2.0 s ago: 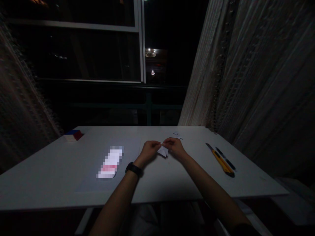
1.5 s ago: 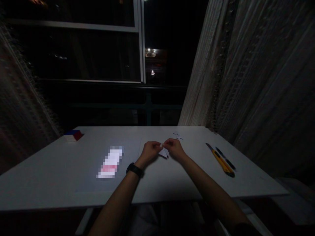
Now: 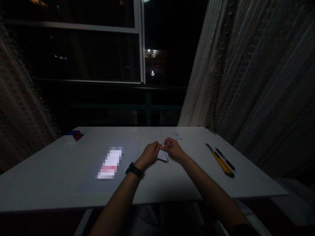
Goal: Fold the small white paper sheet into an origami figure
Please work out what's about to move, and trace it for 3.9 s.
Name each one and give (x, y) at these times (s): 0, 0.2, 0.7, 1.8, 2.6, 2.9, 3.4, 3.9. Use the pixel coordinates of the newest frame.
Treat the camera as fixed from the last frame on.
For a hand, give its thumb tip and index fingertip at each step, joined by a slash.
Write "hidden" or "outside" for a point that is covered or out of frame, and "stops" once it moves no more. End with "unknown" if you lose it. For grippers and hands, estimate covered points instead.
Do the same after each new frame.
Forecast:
right hand: (161, 149)/(165, 145) (160, 151)/(163, 145) (160, 152)/(163, 145) (165, 153)/(165, 144) (163, 151)/(164, 143) (163, 151)/(163, 143) (163, 150)/(165, 143) (162, 155)/(159, 146)

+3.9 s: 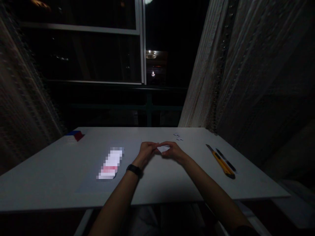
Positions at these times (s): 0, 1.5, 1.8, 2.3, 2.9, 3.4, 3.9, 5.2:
right hand: (162, 154)/(159, 146) (160, 158)/(161, 154) (161, 158)/(162, 154) (160, 156)/(163, 153) (160, 156)/(164, 153) (160, 156)/(162, 152) (162, 154)/(162, 152) (161, 150)/(161, 149)

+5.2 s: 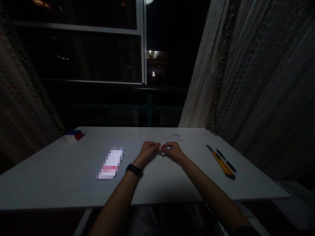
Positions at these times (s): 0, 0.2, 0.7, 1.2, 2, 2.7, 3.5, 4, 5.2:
left hand: (161, 144)/(160, 150) (162, 145)/(162, 147) (162, 143)/(161, 146) (144, 143)/(136, 138) (158, 141)/(160, 150) (160, 143)/(160, 151) (160, 144)/(159, 151) (160, 144)/(160, 151) (161, 148)/(159, 153)
right hand: (160, 150)/(161, 149) (161, 149)/(162, 148) (161, 147)/(163, 148) (160, 146)/(164, 147) (160, 148)/(162, 148) (160, 148)/(161, 148) (160, 149)/(162, 146) (160, 150)/(164, 147) (161, 153)/(162, 141)

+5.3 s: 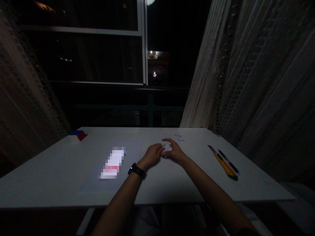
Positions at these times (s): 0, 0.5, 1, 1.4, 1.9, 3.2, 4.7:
left hand: (164, 149)/(162, 154) (165, 150)/(164, 155) (166, 150)/(163, 155) (165, 149)/(165, 154) (164, 149)/(165, 152) (164, 150)/(164, 153) (163, 146)/(164, 142)
right hand: (163, 155)/(163, 141) (163, 156)/(163, 144) (164, 156)/(163, 145) (164, 155)/(164, 145) (164, 154)/(164, 145) (163, 156)/(163, 145) (165, 148)/(164, 141)

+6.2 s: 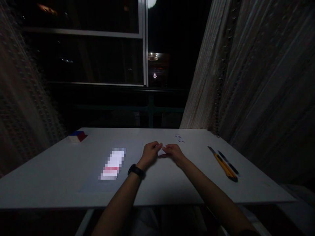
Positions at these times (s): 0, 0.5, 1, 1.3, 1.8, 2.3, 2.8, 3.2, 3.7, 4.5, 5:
small folded white paper: (161, 151) (161, 148) (160, 145) (161, 145) (159, 148) (162, 146) (163, 141) (160, 141) (161, 143) (158, 148) (159, 144)
left hand: (162, 144)/(159, 151) (159, 141)/(157, 150) (158, 142)/(159, 140) (160, 141)/(159, 139) (160, 142)/(159, 141) (162, 144)/(161, 144) (161, 140)/(160, 141) (160, 143)/(161, 144) (161, 143)/(159, 142) (159, 145)/(158, 145) (158, 147)/(158, 140)
right hand: (162, 148)/(165, 151) (163, 148)/(164, 143) (163, 149)/(164, 145) (163, 151)/(163, 145) (163, 151)/(162, 145) (165, 149)/(165, 142) (168, 144)/(167, 141) (168, 148)/(162, 145) (165, 147)/(164, 144) stops

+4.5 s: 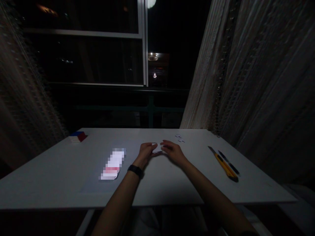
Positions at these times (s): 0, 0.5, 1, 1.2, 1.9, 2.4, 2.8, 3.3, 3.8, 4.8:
small folded white paper: (157, 147) (158, 143) (160, 144) (161, 145) (162, 146) (162, 145) (163, 146) (162, 145) (163, 147) (164, 149)
left hand: (159, 145)/(157, 145) (158, 146)/(158, 139) (159, 145)/(159, 139) (159, 146)/(159, 140) (160, 145)/(161, 146) (157, 142)/(159, 143) (162, 146)/(162, 147) (162, 146)/(161, 145) (164, 147)/(163, 147) (167, 149)/(164, 148)
right hand: (162, 149)/(160, 145) (164, 148)/(161, 144) (164, 147)/(163, 143) (164, 148)/(163, 144) (165, 149)/(164, 146) (166, 149)/(165, 145) (165, 149)/(165, 146) (166, 149)/(166, 145) (167, 150)/(166, 145) (167, 156)/(166, 151)

